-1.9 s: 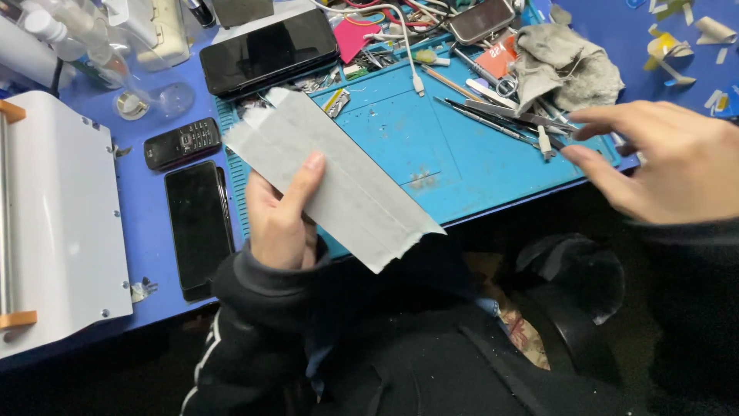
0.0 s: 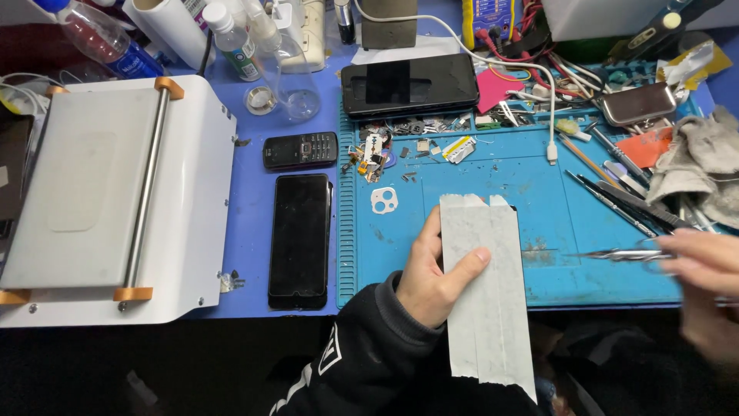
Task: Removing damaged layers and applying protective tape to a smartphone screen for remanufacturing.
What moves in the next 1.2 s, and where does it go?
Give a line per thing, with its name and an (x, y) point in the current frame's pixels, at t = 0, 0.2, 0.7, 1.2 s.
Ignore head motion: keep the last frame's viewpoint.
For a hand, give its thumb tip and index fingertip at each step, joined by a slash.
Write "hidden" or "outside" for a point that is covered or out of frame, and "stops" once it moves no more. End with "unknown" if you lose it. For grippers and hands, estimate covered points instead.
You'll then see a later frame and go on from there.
small metal scissors: hidden (569, 281) (561, 291) (583, 266)
left hand: (484, 253)/(480, 209) (484, 253)/(479, 210) (475, 247)/(477, 211) (484, 261)/(488, 234)

